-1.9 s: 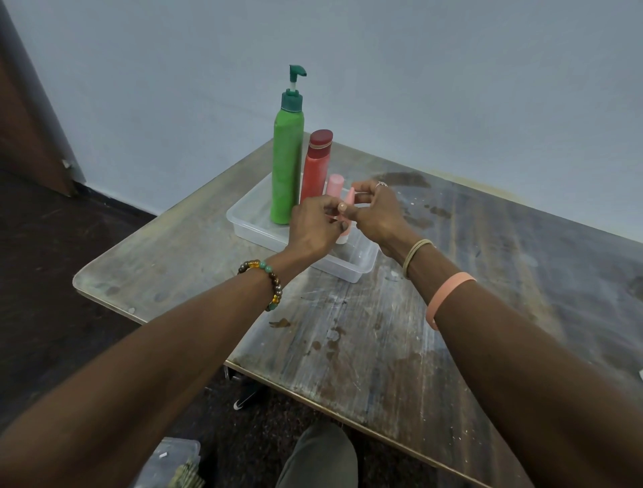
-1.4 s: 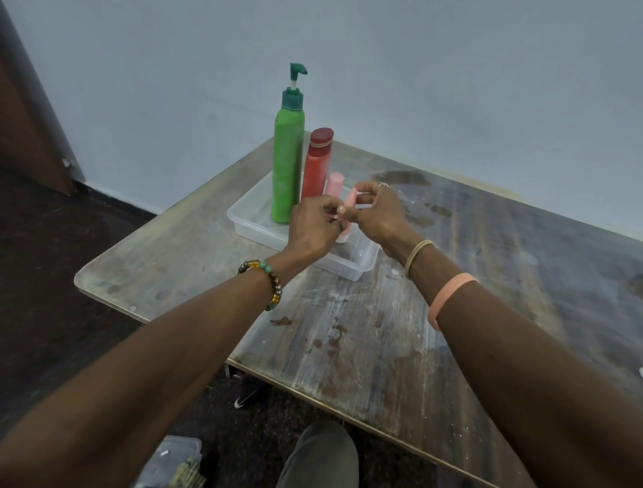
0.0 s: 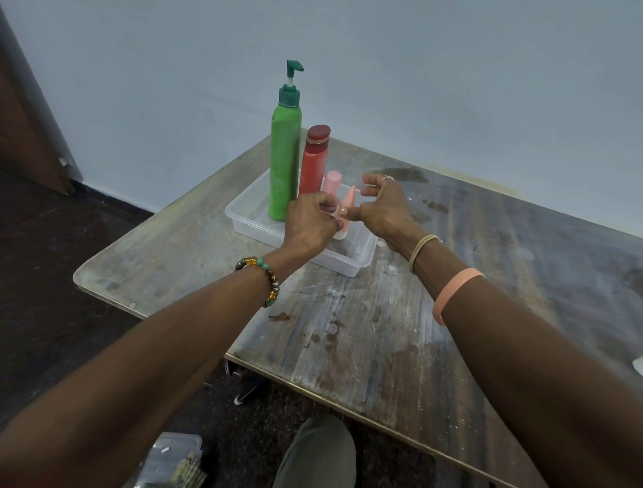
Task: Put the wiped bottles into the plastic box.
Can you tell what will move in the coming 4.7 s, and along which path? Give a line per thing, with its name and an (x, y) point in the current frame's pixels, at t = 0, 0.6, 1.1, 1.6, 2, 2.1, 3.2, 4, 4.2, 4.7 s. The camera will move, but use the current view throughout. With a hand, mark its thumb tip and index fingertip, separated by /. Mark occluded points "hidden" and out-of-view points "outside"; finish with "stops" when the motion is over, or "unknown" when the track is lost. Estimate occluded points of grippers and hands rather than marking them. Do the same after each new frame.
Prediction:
yellow squeeze tube with white cap: hidden outside outside outside outside outside (479, 227) (370, 207) (373, 206) (377, 201)
left hand: (342, 226)/(336, 207) (477, 213)/(464, 184) outside outside/(642, 344) outside/(631, 347) outside/(628, 345) (465, 261)/(454, 234) (360, 237)/(354, 216) (364, 237)/(359, 217) (365, 227)/(363, 213)
right hand: (338, 213)/(363, 179) (495, 194)/(535, 156) outside outside outside outside (473, 268)/(479, 242) (363, 239)/(380, 202) (363, 237)/(377, 201) (361, 216)/(377, 192)

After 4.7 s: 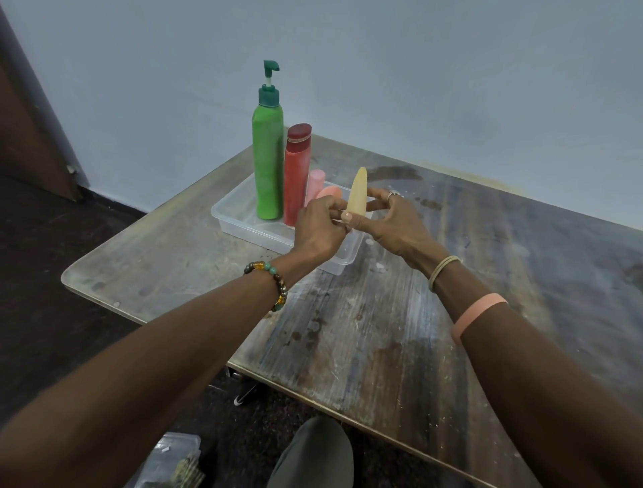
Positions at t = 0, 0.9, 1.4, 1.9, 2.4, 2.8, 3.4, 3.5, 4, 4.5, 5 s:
peach squeeze tube with white cap: (330, 194) (331, 206) stops
yellow squeeze tube with white cap: (357, 198) (357, 200) (345, 217) (346, 218) (338, 225) (338, 225) (338, 225) (338, 225) (338, 225) (345, 218) (343, 219)
left hand: (348, 225)/(347, 211) (327, 202)/(328, 186) (311, 220)/(306, 201) (315, 224)/(308, 205) (313, 224)/(312, 210) (314, 223)/(316, 210) (316, 226)/(316, 209) (317, 226)/(316, 209) (312, 229)/(312, 214) (326, 233)/(322, 218) (327, 234)/(325, 220)
right hand: (341, 214)/(361, 189) (344, 192)/(361, 186) (333, 213)/(351, 206) (330, 214)/(352, 206) (320, 203)/(351, 169) (313, 200)/(336, 185) (320, 199)/(333, 189) (320, 199)/(333, 188) (351, 230)/(359, 196) (352, 222)/(358, 195) (343, 219)/(355, 197)

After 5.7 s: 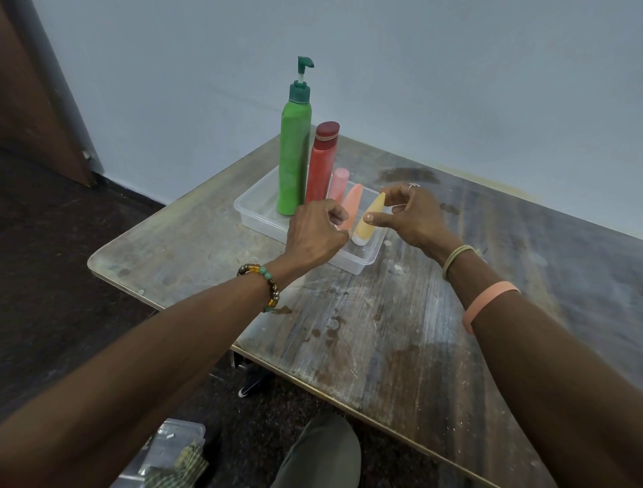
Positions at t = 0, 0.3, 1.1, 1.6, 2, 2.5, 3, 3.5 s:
left hand: (349, 234)/(347, 221) (351, 234)/(346, 221) (344, 219)/(339, 211) (343, 223)/(344, 216) stops
right hand: (363, 216)/(381, 197) (362, 218)/(381, 196) (333, 203)/(357, 181) (339, 205)/(356, 187) (339, 203)/(357, 186) (337, 204)/(355, 185) (339, 201)/(355, 184) (336, 202)/(359, 178)

